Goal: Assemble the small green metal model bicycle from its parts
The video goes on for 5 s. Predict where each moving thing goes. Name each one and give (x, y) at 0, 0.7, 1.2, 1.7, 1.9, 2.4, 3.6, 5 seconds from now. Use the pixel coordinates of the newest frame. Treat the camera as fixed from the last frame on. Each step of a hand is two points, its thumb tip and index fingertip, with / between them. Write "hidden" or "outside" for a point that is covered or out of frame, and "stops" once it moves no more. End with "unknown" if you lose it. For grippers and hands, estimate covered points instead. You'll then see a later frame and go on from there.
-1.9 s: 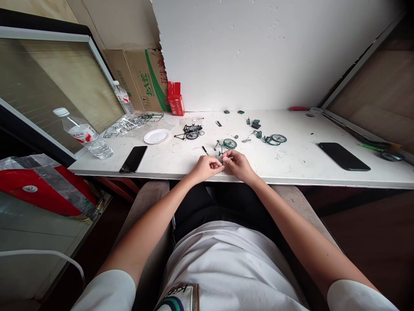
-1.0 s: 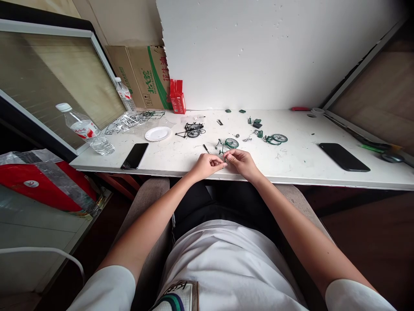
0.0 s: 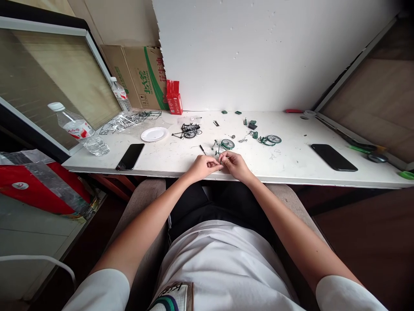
left hand: (224, 167)/(219, 169) (224, 167)/(219, 169) (223, 167)/(218, 170) (224, 166)/(219, 169) (223, 166)/(219, 169) (223, 167)/(219, 169) (194, 142)/(193, 144) (209, 148)/(205, 152)
right hand: (220, 156)/(219, 161) (220, 157)/(219, 161) (220, 157)/(220, 161) (223, 154)/(221, 160) (221, 156)/(219, 159) (221, 155)/(221, 161) (207, 147)/(203, 142) (222, 147)/(220, 143)

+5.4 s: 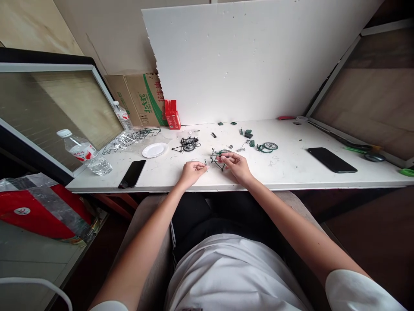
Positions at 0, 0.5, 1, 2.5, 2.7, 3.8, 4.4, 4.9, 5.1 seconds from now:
right hand: (222, 157)/(221, 156) (219, 160)/(218, 159) (218, 161)/(217, 160) (220, 157)/(221, 169) (221, 156)/(220, 167) (219, 158)/(222, 168) (217, 159)/(222, 167) (218, 160)/(222, 168) (217, 160)/(220, 165)

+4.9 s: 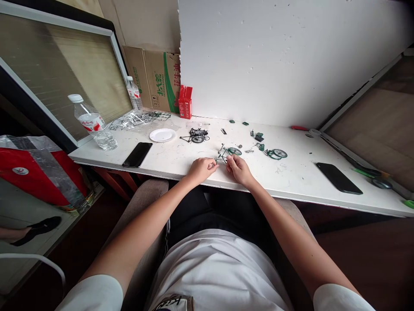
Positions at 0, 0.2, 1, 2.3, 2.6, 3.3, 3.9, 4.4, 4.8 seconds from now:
green model bicycle frame with one wheel: (227, 153) (227, 153) (227, 152) (227, 152) (227, 152) (226, 153) (228, 154) (229, 154) (221, 146)
small black screwdriver: hidden hidden hidden hidden hidden (236, 153) (249, 153) (250, 152) (241, 154)
left hand: (218, 166)/(214, 170) (217, 166)/(214, 170) (218, 165)/(215, 167) (217, 163)/(216, 167) (217, 163)/(216, 167) (223, 158)/(221, 164) (218, 157)/(216, 155) (231, 157)/(224, 159) (221, 156)/(217, 155)
right hand: (228, 156)/(230, 165) (227, 156)/(229, 162) (226, 156)/(227, 168) (225, 158)/(223, 167) (226, 157)/(223, 168) (224, 159)/(236, 160) (233, 154)/(245, 158) (234, 154)/(244, 158) (226, 159)/(237, 159)

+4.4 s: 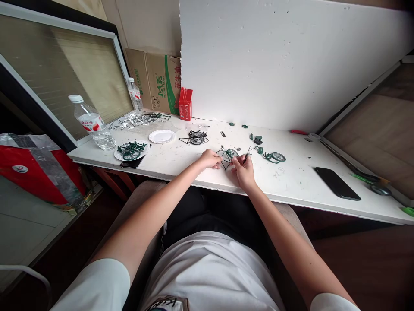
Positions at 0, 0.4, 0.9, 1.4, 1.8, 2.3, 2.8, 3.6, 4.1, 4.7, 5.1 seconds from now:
green model bicycle frame with one wheel: (227, 156) (219, 149) (222, 150) (224, 149) (223, 148) (224, 149) (225, 150) (226, 150) (226, 150) (219, 146) (218, 146)
small black screwdriver: (247, 155) (238, 156) (234, 157) (234, 157) (235, 158) (235, 159) (234, 159) (234, 159) (233, 160) (232, 159) (228, 161)
left hand: (228, 160)/(222, 161) (218, 158)/(215, 158) (219, 162)/(216, 157) (220, 162)/(217, 158) (219, 162)/(216, 157) (220, 163)/(217, 157) (221, 163)/(217, 158) (220, 163)/(215, 159) (219, 163)/(215, 159) (216, 158)/(212, 156) (215, 158)/(211, 158)
right hand: (232, 157)/(241, 161) (224, 162)/(234, 162) (221, 164)/(232, 164) (221, 165)/(232, 164) (220, 166)/(233, 164) (220, 166)/(233, 164) (220, 166)/(233, 165) (220, 167)/(234, 166) (219, 166)/(233, 166) (233, 155)/(227, 163) (224, 162)/(220, 156)

